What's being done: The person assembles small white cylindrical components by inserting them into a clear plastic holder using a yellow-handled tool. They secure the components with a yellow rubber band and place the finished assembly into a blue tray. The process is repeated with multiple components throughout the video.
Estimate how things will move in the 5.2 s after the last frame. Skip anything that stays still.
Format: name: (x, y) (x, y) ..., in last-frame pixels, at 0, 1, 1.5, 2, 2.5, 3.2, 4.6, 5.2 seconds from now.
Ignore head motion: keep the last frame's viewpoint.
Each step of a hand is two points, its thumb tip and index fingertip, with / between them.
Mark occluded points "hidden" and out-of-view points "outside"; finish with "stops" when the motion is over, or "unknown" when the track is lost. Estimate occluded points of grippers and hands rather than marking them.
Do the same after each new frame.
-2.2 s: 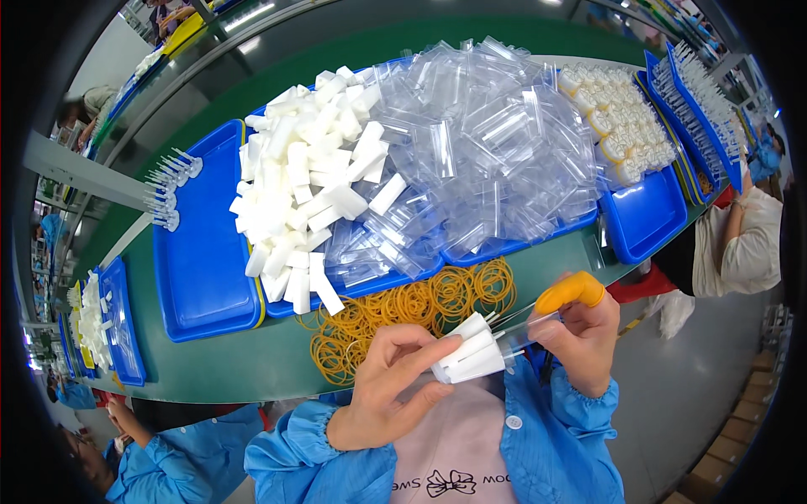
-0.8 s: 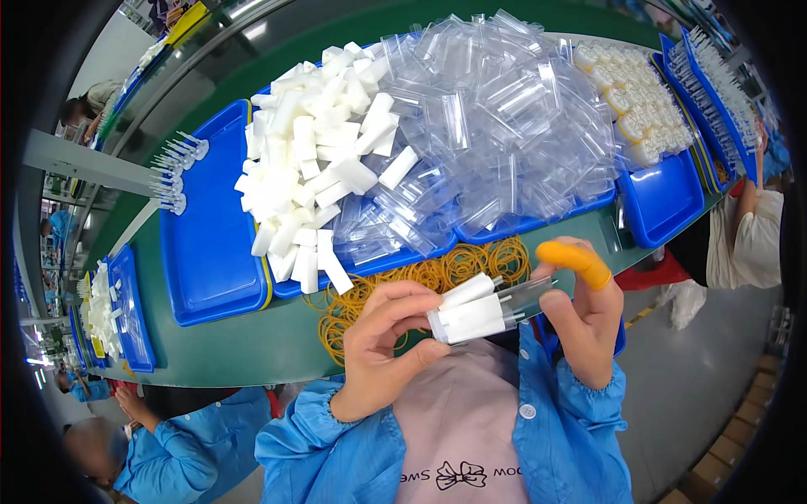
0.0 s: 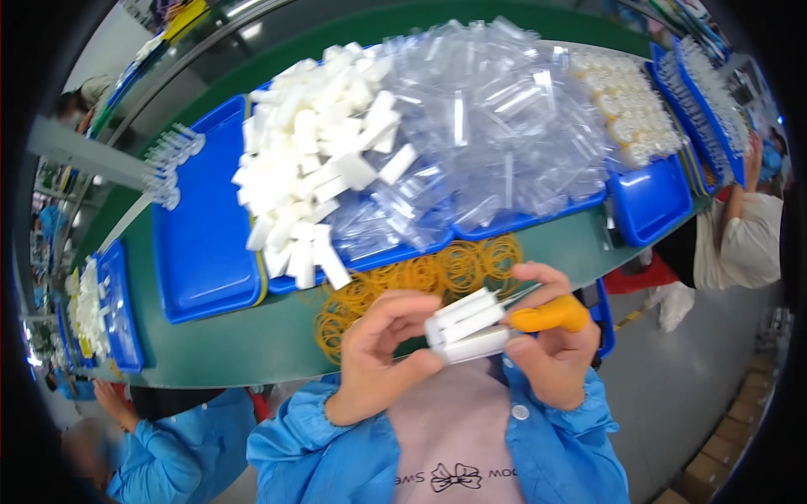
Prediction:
white foam and pin holder assembly: (467, 328) (472, 321) (473, 326) (484, 326) (471, 309) (488, 322) (467, 314) (479, 323)
clear plastic sleeve: hidden (576, 279) (538, 300) (537, 304) (531, 308) (497, 344) (474, 331) hidden
clear plastic sleeve: hidden hidden hidden hidden hidden hidden (585, 258) (541, 308)
left hand: (448, 359)/(436, 301) (451, 355)/(438, 285) (467, 377)/(445, 313) (470, 373)/(475, 318) (463, 349)/(443, 294) (461, 361)/(453, 311) (437, 345)/(434, 292) (455, 365)/(448, 322)
right hand: (499, 346)/(513, 322) (592, 278)/(586, 258) (561, 292)/(568, 258) (550, 300)/(560, 277) (542, 307)/(549, 284) (516, 349)/(530, 327) (593, 269)/(594, 245) (560, 296)/(553, 299)

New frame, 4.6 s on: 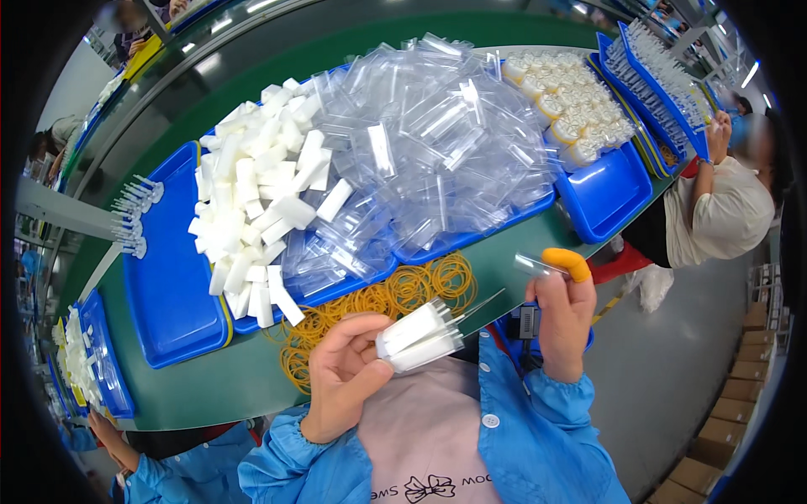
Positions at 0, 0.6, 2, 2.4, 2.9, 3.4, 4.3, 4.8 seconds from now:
white foam and pin holder assembly: (417, 338) (431, 344) (420, 365) (412, 364) (257, 367) (220, 368) (358, 410) (245, 373)
clear plastic sleeve: (537, 266) (492, 323) (428, 337) (419, 361) hidden hidden hidden hidden
yellow rubber band: hidden hidden hidden hidden hidden hidden (323, 366) (309, 401)
left hand: (391, 370)/(383, 319) (414, 386)/(399, 347) (416, 362)/(444, 334) (396, 362)/(444, 342) (256, 377)/(275, 300) (225, 364)/(216, 313) (388, 444)/(389, 398) (226, 388)/(253, 352)
right hand: (547, 275)/(546, 251) (510, 310)/(504, 313) (441, 374)/(431, 303) (418, 402)/(398, 327) (411, 342)/(408, 297) (324, 314)/(323, 306) (319, 348)/(315, 337) (380, 434)/(368, 422)

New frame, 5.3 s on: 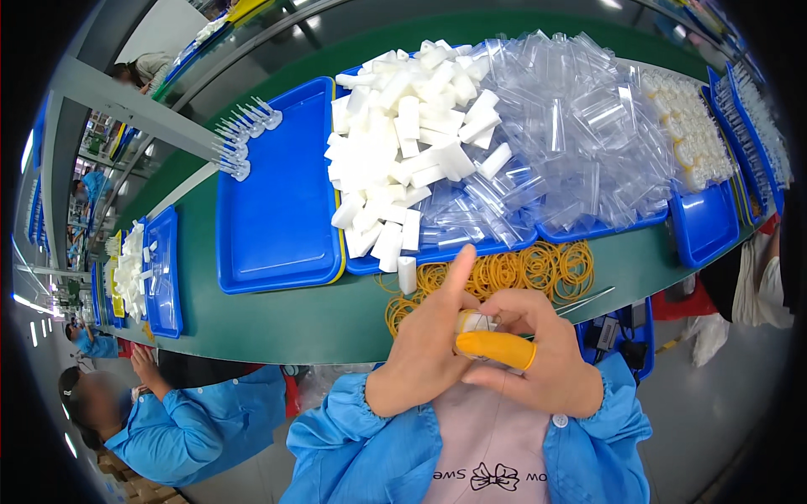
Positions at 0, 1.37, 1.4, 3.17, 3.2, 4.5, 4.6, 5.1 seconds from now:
white foam and pin holder assembly: (475, 328) (468, 322) (469, 324) (501, 336) (500, 335) (499, 344) (497, 343) (489, 334)
yellow rubber band: hidden (467, 334) (469, 334) (493, 342) (492, 340) (493, 353) (490, 350) (480, 350)
thin metal tweezers: (585, 300) (585, 316) (602, 309) (595, 295) (594, 297) (586, 294) (582, 299) (586, 282)
left hand: (484, 341)/(462, 250) (462, 334)/(489, 272) (466, 336)/(491, 273) (519, 359)/(521, 301) (518, 358)/(521, 302) (512, 363)/(515, 310) (520, 370)/(516, 307) (509, 362)/(497, 292)
right hand: (474, 374)/(467, 335) (567, 320)/(567, 311) (571, 315)/(572, 306) (559, 311)/(550, 305) (556, 312)/(548, 305) (554, 317)/(546, 307) (550, 320)/(545, 308) (559, 301)/(548, 298)

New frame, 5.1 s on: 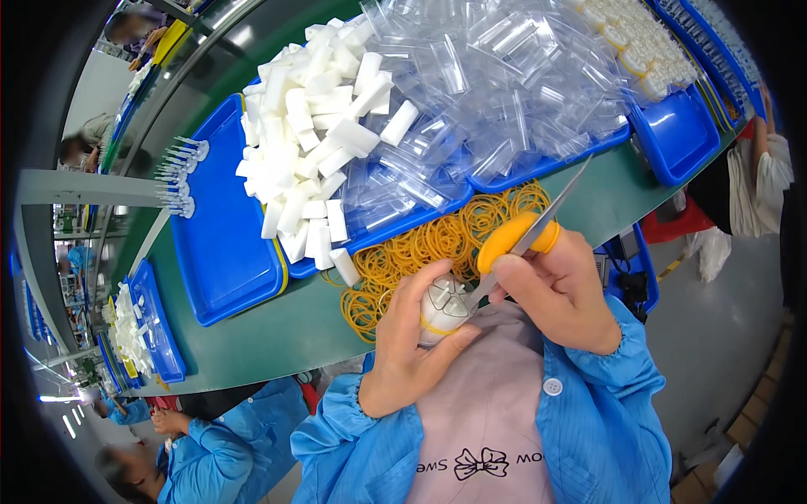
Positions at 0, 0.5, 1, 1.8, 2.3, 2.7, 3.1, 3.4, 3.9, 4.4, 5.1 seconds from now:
white foam and pin holder assembly: (443, 310) (443, 314) (455, 322) (449, 325) (456, 331) (400, 295) (431, 304) (465, 324) (457, 306) (449, 307) (466, 309)
yellow rubber band: (436, 329) (440, 334) (451, 344) (452, 339) (457, 348) (406, 306) (432, 308) (466, 330) (462, 306) (453, 308) (472, 317)
thin metal tweezers: (532, 233) (550, 218) (520, 235) (558, 231) (588, 267) (576, 230) (588, 218) stops
left hand: (474, 335)/(439, 263) (456, 344)/(467, 272) (454, 351)/(486, 297) (427, 327)/(490, 299) (435, 337)/(486, 301) (373, 309)/(407, 241) (399, 312)/(448, 260) (429, 321)/(484, 282) (430, 300)/(478, 269) (431, 318)/(475, 265) (440, 304)/(492, 273)
right hand: (499, 263)/(488, 262) (518, 247)/(504, 237) (495, 276)/(480, 274) (532, 254)/(515, 247) (525, 287)/(516, 270) (611, 227)/(606, 207) (525, 327)/(539, 244) (482, 356)/(472, 282) (471, 344)/(473, 254) (464, 337)/(460, 262) (478, 342)/(465, 275)

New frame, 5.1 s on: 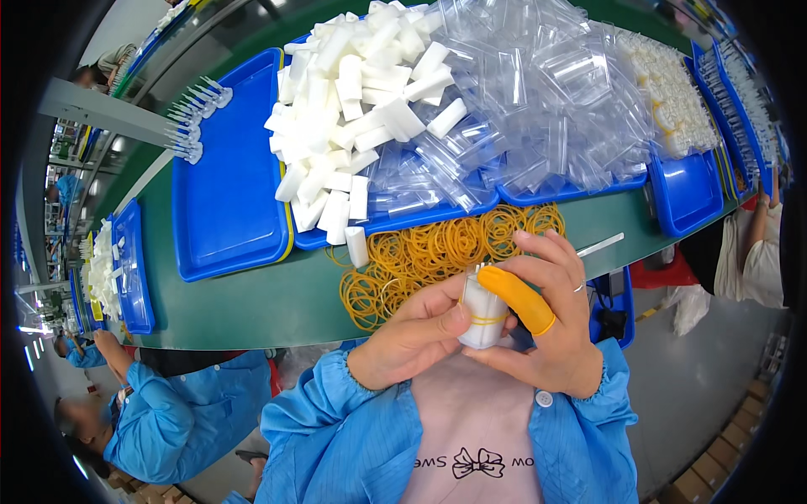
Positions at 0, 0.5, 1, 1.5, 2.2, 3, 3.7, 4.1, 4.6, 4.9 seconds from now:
white foam and pin holder assembly: (484, 309) (476, 303) (477, 303) (481, 308) (698, 208) (712, 163) stops
yellow rubber band: (484, 319) (476, 308) (478, 316) (482, 323) (695, 205) hidden hidden hidden hidden hidden
left hand: (461, 300)/(505, 280) (444, 290)/(505, 288) (458, 280)/(486, 263) (463, 292)/(490, 266) (416, 308)/(399, 226) (307, 235)/(309, 215) (283, 253)/(286, 235) (282, 256)/(281, 239) stops
right hand: (481, 344)/(488, 276) (475, 348)/(496, 261) (474, 339)/(491, 269) (478, 339)/(500, 280) (699, 223)/(718, 199) (695, 185)/(710, 171) (628, 250)/(648, 232) (625, 250)/(637, 229) (609, 217)/(622, 202) (604, 236)/(616, 217)

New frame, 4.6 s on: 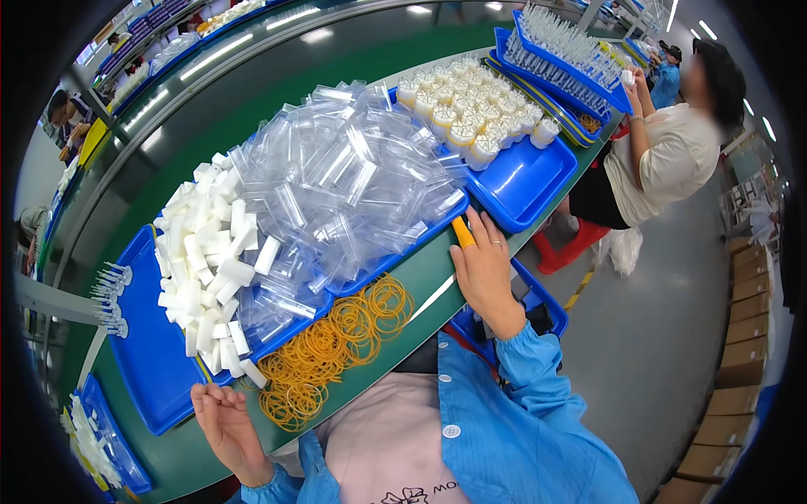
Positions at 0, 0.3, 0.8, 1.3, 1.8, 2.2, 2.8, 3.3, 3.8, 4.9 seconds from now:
clear plastic sleeve: hidden (460, 225) (445, 250) (419, 254) (410, 278) (410, 278) (410, 278) hidden hidden hidden
left hand: (205, 398)/(200, 386) (205, 398)/(200, 386) (203, 403)/(196, 390) (202, 404)/(195, 391) (198, 405)/(192, 393) (187, 395)/(176, 384) (258, 372)/(258, 358) (250, 348)/(243, 332) (253, 356)/(248, 344) (164, 208)/(161, 199)
right hand: (455, 251)/(462, 230) (455, 270)/(460, 247) (463, 248)/(464, 239) (441, 258)/(447, 242) (444, 275)/(443, 254) (358, 380)/(337, 350) (275, 326)/(252, 310) (284, 311)/(250, 308) (283, 311)/(247, 317) (272, 326)/(248, 326)

